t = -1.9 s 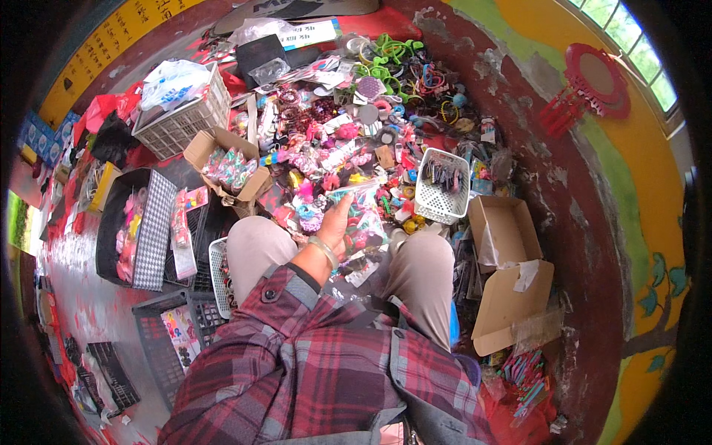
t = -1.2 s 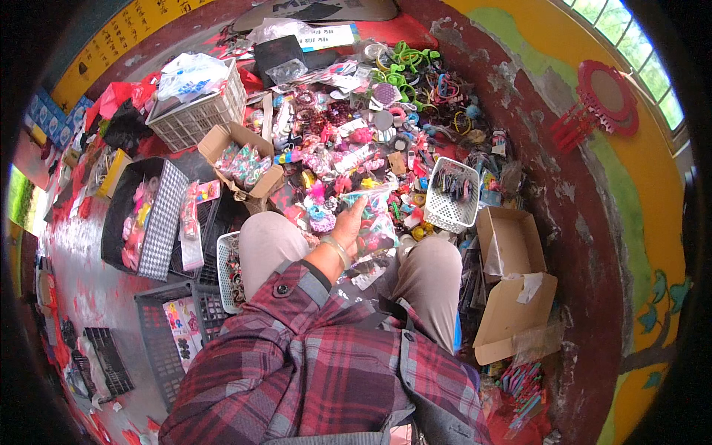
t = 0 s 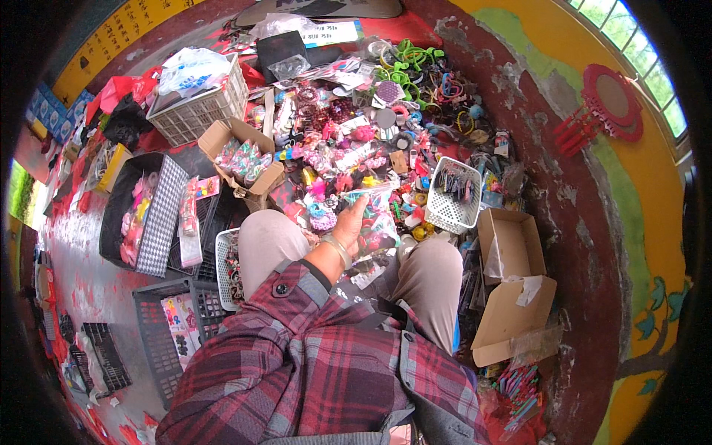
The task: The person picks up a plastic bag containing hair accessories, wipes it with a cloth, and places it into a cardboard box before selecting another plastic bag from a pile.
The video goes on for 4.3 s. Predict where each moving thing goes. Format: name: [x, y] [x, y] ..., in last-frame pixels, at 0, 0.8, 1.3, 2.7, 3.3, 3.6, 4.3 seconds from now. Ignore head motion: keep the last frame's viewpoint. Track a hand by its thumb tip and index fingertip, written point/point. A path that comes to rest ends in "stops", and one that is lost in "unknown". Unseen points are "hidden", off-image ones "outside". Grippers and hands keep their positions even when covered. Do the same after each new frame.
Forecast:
clear plastic bag of colorful hair accessories: [376, 220] [376, 220] [376, 221] [350, 199] [323, 183] [320, 181] [286, 154]
left hand: [364, 196]/[373, 203] [364, 195]/[373, 203] [364, 196]/[373, 201] [327, 178]/[347, 178] [294, 163]/[310, 160] [294, 163]/[310, 160] [257, 135]/[279, 129]
right hand: [444, 344]/[451, 331] [447, 349]/[453, 339] [451, 361]/[457, 352] [474, 408]/[474, 408] [483, 403]/[476, 411] [479, 404]/[476, 411] [558, 244]/[548, 225]

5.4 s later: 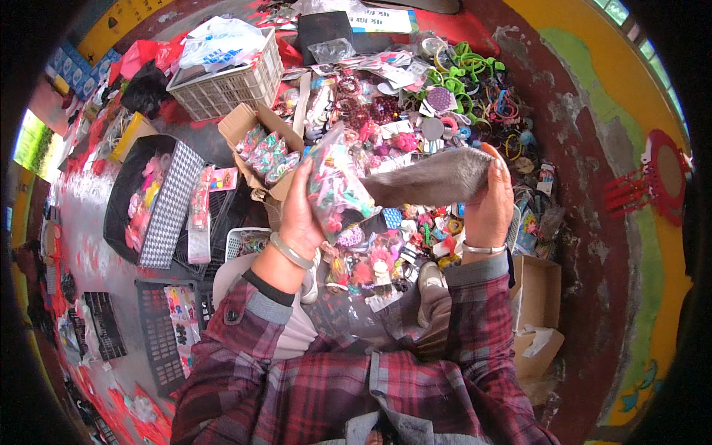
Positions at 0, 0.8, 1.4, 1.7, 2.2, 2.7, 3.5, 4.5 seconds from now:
clear plastic bag of colorful hair accessories: [339, 187] [363, 182] [363, 190] [378, 190] [376, 200] [374, 200] [371, 202] [394, 197]
gray cloth: [436, 178] [364, 224] [356, 236] [382, 229] [371, 241] [378, 231] [399, 204] [433, 218]
left hand: [307, 159]/[336, 155] [367, 200]/[390, 188] [392, 221]/[400, 198] [388, 215]/[403, 197] [382, 228]/[399, 219] [395, 246]/[409, 222] [370, 186]/[377, 171] [384, 187]/[395, 174]
right hand: [501, 160]/[485, 144] [337, 294]/[324, 259] [382, 196]/[401, 177] [429, 176]/[407, 172] [381, 209]/[383, 181] [401, 199]/[403, 205] [423, 191]/[397, 194] [431, 216]/[402, 195]

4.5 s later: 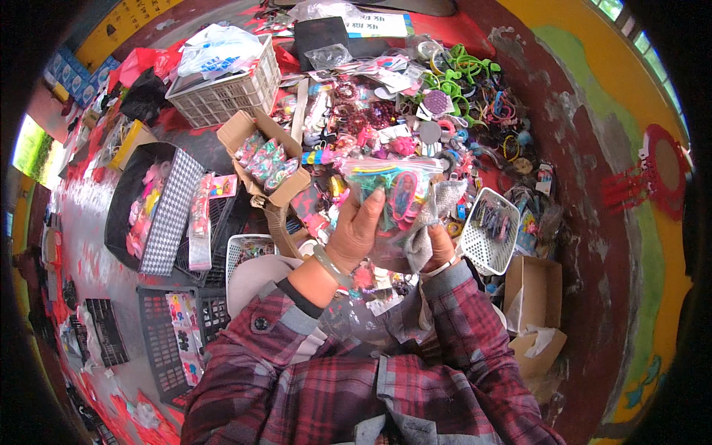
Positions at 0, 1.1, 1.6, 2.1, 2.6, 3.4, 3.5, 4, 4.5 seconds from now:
clear plastic bag of colorful hair accessories: [392, 200] [390, 199] [392, 248] [394, 244] [391, 215] [369, 193] [368, 193] [372, 204] [377, 168]
gray cloth: [432, 220] [451, 186] [405, 215] [418, 211] [452, 187] [453, 195] [452, 191] [406, 206] [395, 188]
left hand: [382, 190]/[393, 177] [378, 181]/[393, 166] [410, 238]/[422, 220] [398, 232]/[412, 210] [400, 215]/[405, 190] [353, 184]/[365, 156] [359, 180]/[369, 158] [362, 194]/[367, 174] [356, 183]/[361, 160]
right hand: [429, 219]/[401, 198] [484, 179]/[461, 161] [405, 204]/[403, 195] [429, 182]/[411, 186] [452, 210]/[435, 177] [508, 176]/[462, 158] [480, 184]/[443, 170] [408, 191]/[380, 200] [381, 209]/[396, 172]

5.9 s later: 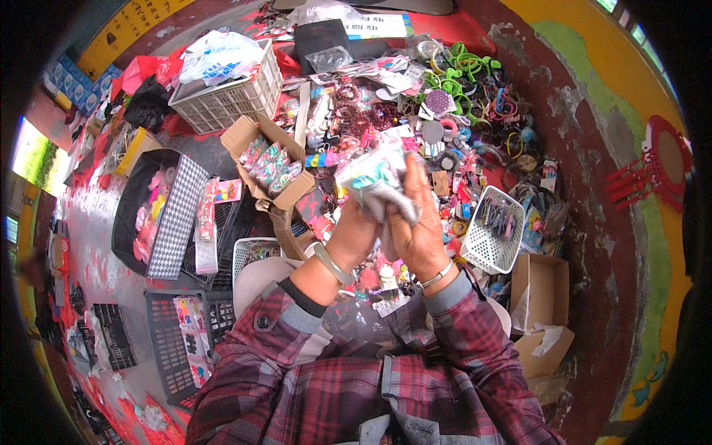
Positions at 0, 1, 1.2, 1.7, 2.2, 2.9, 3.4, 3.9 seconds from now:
clear plastic bag of colorful hair accessories: [373, 178] [391, 248] [388, 252] [391, 248] [401, 242] [385, 201] [354, 190] [339, 180]
gray cloth: [389, 205] [417, 203] [415, 206] [427, 203] [442, 189] [427, 191] [386, 204] [419, 193]
left hand: [381, 195]/[390, 178] [405, 245]/[415, 224] [405, 246]/[418, 223] [407, 252]/[417, 225] [410, 242]/[423, 222] [388, 192]/[397, 180] [342, 164]/[360, 159] [302, 158]/[333, 146]
right hand: [388, 205]/[408, 162] [402, 206]/[400, 198] [404, 216]/[406, 204] [409, 208]/[414, 199] [424, 188]/[426, 176] [437, 186]/[422, 164] [373, 219]/[385, 182] [457, 184]/[421, 163]

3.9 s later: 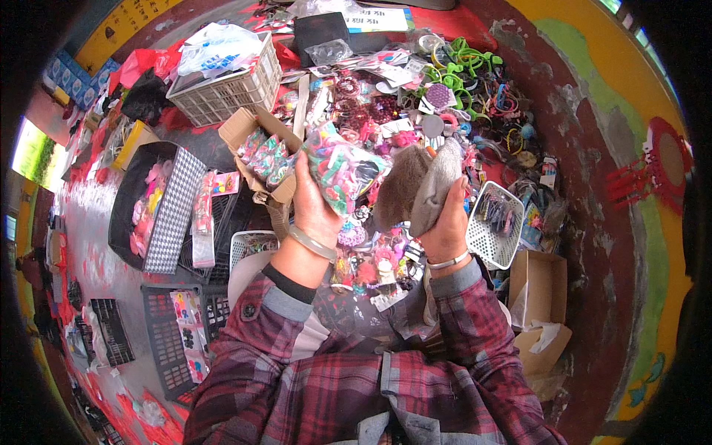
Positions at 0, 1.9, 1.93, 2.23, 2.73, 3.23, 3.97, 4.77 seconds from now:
clear plastic bag of colorful hair accessories: [339, 172] [389, 182] [392, 182] [421, 211] [398, 237] [402, 228] [391, 200] [386, 180]
gray cloth: [421, 187] [419, 188] [424, 187] [451, 215] [418, 210] [430, 195] [469, 191] [406, 210]
left hand: [302, 149]/[333, 138] [399, 186]/[403, 164] [407, 190]/[408, 165] [428, 209]/[435, 184] [414, 228]/[421, 203] [415, 215]/[418, 193] [380, 190]/[405, 175] [401, 203]/[417, 194]
right hand: [459, 179]/[423, 156] [417, 175]/[417, 164] [426, 172]/[422, 166] [452, 168]/[427, 168] [410, 206]/[412, 187] [427, 183]/[421, 171] [508, 165]/[487, 151] [413, 195]/[418, 151]

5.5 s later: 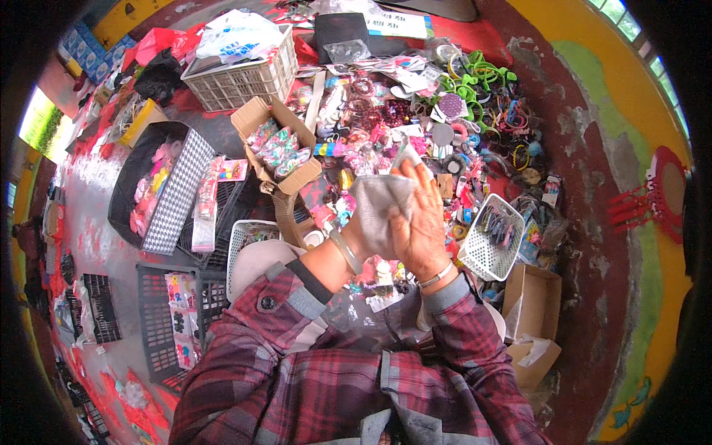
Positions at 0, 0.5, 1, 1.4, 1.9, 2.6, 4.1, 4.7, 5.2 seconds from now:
clear plastic bag of colorful hair accessories: [405, 165] [393, 219] [409, 160] [420, 214] [413, 218] [374, 158] hidden [435, 168] [417, 175]
gray cloth: [383, 209] [420, 190] [409, 202] [443, 202] [446, 198] [376, 189] [380, 219] [404, 213] [387, 203]
left hand: [417, 226]/[424, 191] [390, 174]/[418, 178] [399, 191]/[416, 183] [428, 225]/[437, 211] [400, 184]/[423, 188] [380, 168]/[400, 163] [400, 214]/[397, 208] [394, 172]/[422, 149] [415, 203]/[424, 171]
right hand: [394, 211]/[397, 174] [440, 187]/[428, 173] [428, 186]/[420, 166] [462, 179]/[435, 177] [464, 175]/[446, 171] [398, 235]/[395, 205] [409, 268]/[407, 261] [466, 183]/[440, 171] [430, 176]/[437, 147]

